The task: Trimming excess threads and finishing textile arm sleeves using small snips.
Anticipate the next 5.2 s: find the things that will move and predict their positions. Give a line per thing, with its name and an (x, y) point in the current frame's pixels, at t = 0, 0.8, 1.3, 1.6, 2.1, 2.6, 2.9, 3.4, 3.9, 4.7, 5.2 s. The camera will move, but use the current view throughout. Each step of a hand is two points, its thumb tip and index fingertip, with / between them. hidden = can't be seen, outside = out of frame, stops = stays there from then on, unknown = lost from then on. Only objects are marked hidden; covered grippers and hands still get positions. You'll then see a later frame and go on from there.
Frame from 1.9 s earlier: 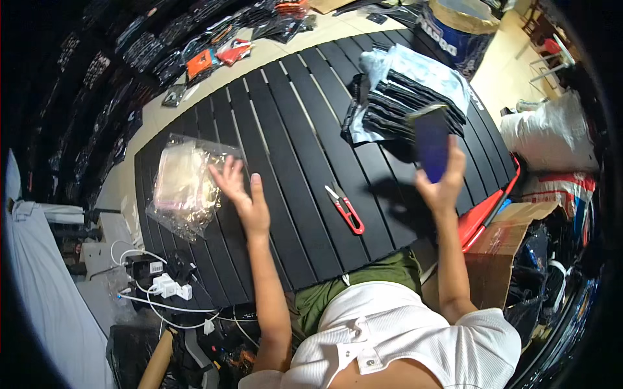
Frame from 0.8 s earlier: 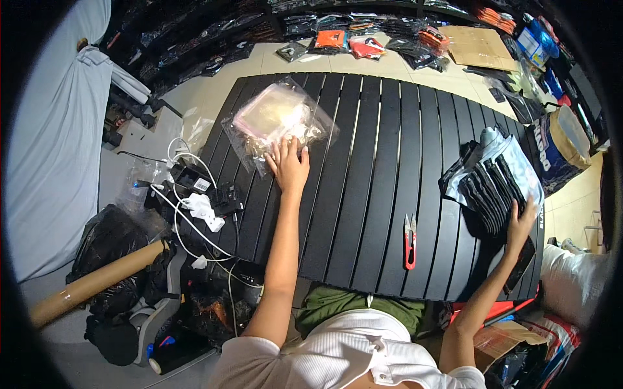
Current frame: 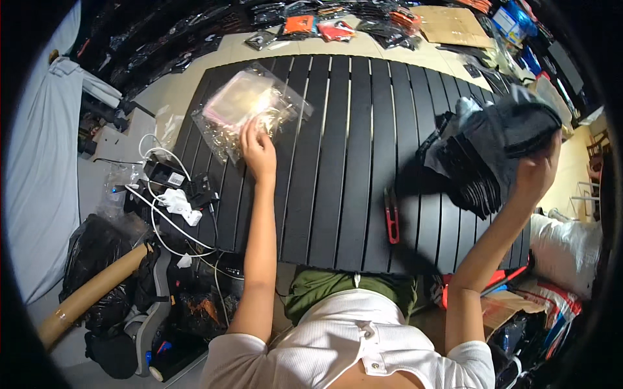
red-handled thread snips: (391, 216) (391, 216) (391, 216) (391, 216) (391, 216) (391, 216) (391, 216) (391, 216) (395, 215) (395, 248) (397, 246)
light blue arm sleeve with black cuffs: (506, 136) (340, 182) (326, 183) (334, 195) (331, 186) (349, 193) (344, 196) (342, 197) (341, 195) (345, 193) (347, 191)
bunch of light blue arm sleeves: (521, 126) (441, 224) (507, 147) (474, 137) stops
left hand: (260, 131)/(255, 120) (225, 182)/(228, 156) (250, 209)/(254, 168) (264, 228)/(273, 174) (280, 207)/(234, 180) (332, 243)/(326, 227) (335, 238)/(323, 231) (330, 238)/(336, 220) (328, 239)/(324, 216) (337, 246)/(333, 216) (338, 247)/(334, 216)
right hand: (556, 136)/(549, 121) (422, 220)/(455, 187) (526, 158)/(536, 149) (450, 168)/(448, 155) (342, 242)/(345, 237) (349, 246)/(352, 236) (349, 243)/(353, 233) (375, 216)/(381, 204) (397, 220)/(406, 206) (359, 258)/(373, 232) (372, 231)/(378, 227)

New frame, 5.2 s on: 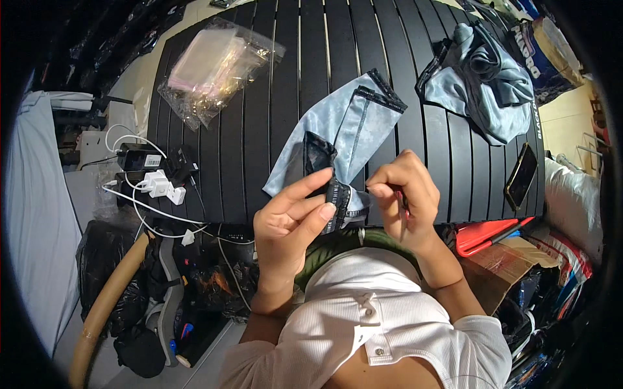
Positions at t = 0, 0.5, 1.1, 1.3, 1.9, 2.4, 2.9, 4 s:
red-handled thread snips: (403, 203) (411, 183) (410, 212) (409, 198) (407, 206) (424, 192) (408, 201) (373, 201)
left hand: (329, 209)/(319, 170) (329, 213)/(320, 171) (343, 211)/(339, 168) (345, 213)/(341, 170) (346, 217)/(332, 162) (349, 215)/(348, 171) (356, 216)/(353, 177) (350, 208)/(347, 190)
right hand: (369, 185)/(377, 180) (389, 165)/(387, 150) (364, 203)/(367, 183) (374, 193)/(379, 184) (367, 192)/(373, 184) (390, 179)/(395, 176) (374, 191)/(379, 186) (374, 211)/(382, 206)

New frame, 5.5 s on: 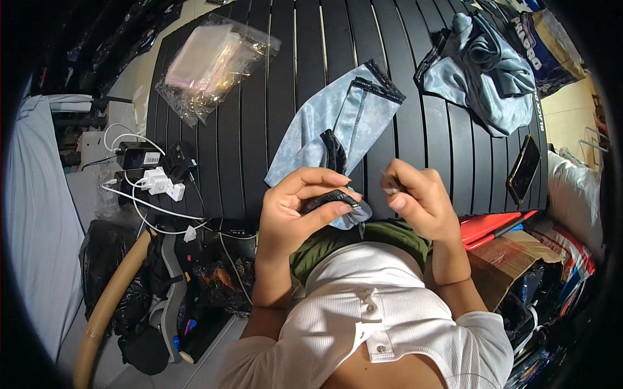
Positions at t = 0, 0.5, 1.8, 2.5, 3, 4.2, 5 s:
red-handled thread snips: (393, 188) (396, 192) (383, 204) (380, 197) (373, 199) (398, 193) (366, 196)
left hand: (344, 209)/(336, 177) (336, 200)/(328, 165) (331, 198)/(328, 171) (328, 209)/(334, 187) (322, 205)/(297, 142) (317, 197)/(301, 140) (313, 195)/(301, 140)
right hand: (388, 199)/(393, 192) (361, 206)/(371, 174) (367, 214)/(375, 176) (368, 216)/(386, 192) (361, 219)/(385, 194) (377, 217)/(401, 182) (353, 211)/(382, 189)

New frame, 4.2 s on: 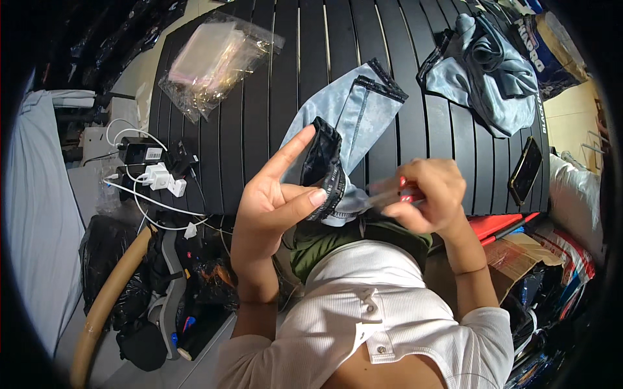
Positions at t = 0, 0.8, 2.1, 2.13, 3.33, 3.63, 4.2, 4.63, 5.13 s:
red-handled thread snips: (399, 191) (366, 194) (393, 184) (389, 190) (396, 179) (375, 192) (374, 189) (406, 175) (374, 190)
left hand: (317, 193)/(302, 137) (314, 192)/(302, 137) (315, 196)/(297, 135) (315, 196)/(297, 135) (328, 203)/(300, 134) (331, 203)/(301, 130) (330, 203)/(316, 137) (326, 202)/(308, 133) (313, 193)/(304, 138)
right hand: (377, 214)/(402, 179) (353, 208)/(383, 186) (376, 201)/(399, 176) (372, 207)/(397, 180) (379, 194)/(402, 174) (361, 208)/(387, 186) (362, 200)/(391, 183) (380, 191)/(410, 168) (358, 205)/(388, 184)

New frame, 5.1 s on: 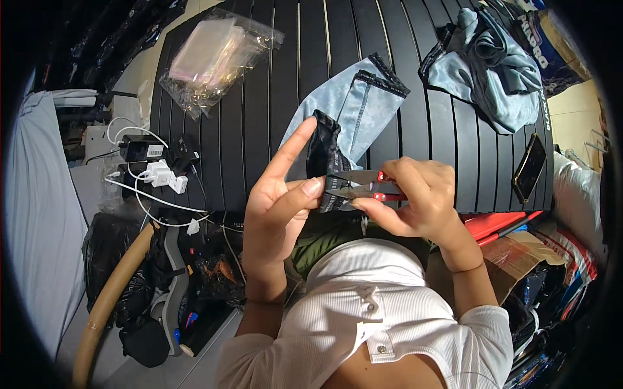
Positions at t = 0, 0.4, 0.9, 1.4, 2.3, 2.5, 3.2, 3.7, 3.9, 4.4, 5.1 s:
red-handled thread snips: (375, 186) (374, 184) (396, 159) (404, 167) (429, 111) (315, 243) (500, 78) (437, 98) (454, 119) (398, 220) (424, 213)
light blue arm sleeve with black cuffs: (338, 126) (337, 127) (338, 128) (336, 128) (170, 286) (174, 226) (212, 189) (356, 158) (360, 161) (357, 156) (354, 160)
left hand: (312, 188)/(303, 133) (317, 193)/(302, 134) (324, 193)/(303, 128) (331, 199)/(301, 130) (149, 277)/(130, 238) (170, 242)/(149, 205) unknown
right hand: (358, 200)/(389, 180) (362, 193)/(391, 182) (379, 184)/(406, 165) (380, 169)/(398, 165) (424, 123)/(421, 107) (315, 242)/(311, 235) (450, 191)/(468, 119) (415, 85)/(420, 80) (417, 129)/(432, 133) (357, 190)/(386, 203) (364, 186)/(400, 194)

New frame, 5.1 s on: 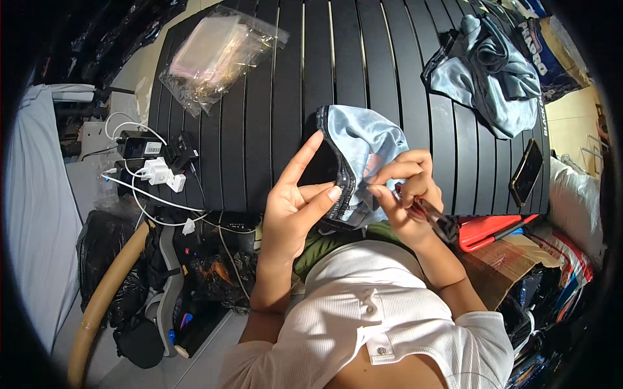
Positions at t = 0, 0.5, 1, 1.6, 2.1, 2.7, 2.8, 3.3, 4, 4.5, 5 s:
red-handled thread snips: (428, 214) (407, 213) (421, 169) (423, 162) (418, 186) (382, 207) (381, 206) (391, 203) (422, 191) (385, 237) (402, 194)
light blue arm sleeve with black cuffs: (360, 160) (362, 156) (360, 157) (361, 161) (369, 167) (370, 164) (370, 164) (369, 165) (365, 168) (365, 178) (352, 193)
left hand: (337, 192)/(315, 140) (345, 194)/(350, 170) (353, 199)/(343, 186) (351, 200)/(361, 188) (343, 202)/(350, 175) (348, 219)/(364, 196) (348, 218)/(365, 196) (346, 219)/(362, 188) (337, 186)/(332, 147) (329, 178)/(321, 181) (336, 181)/(338, 143)
right hand: (369, 186)/(405, 195) (362, 186)/(397, 201) (368, 184)/(405, 180) (369, 176)/(404, 172) (428, 184)/(411, 186) (379, 221)/(393, 216) (378, 221)/(392, 216) (390, 215)/(403, 208) (374, 203)/(406, 197) (354, 238)/(377, 230) (371, 193)/(395, 190)

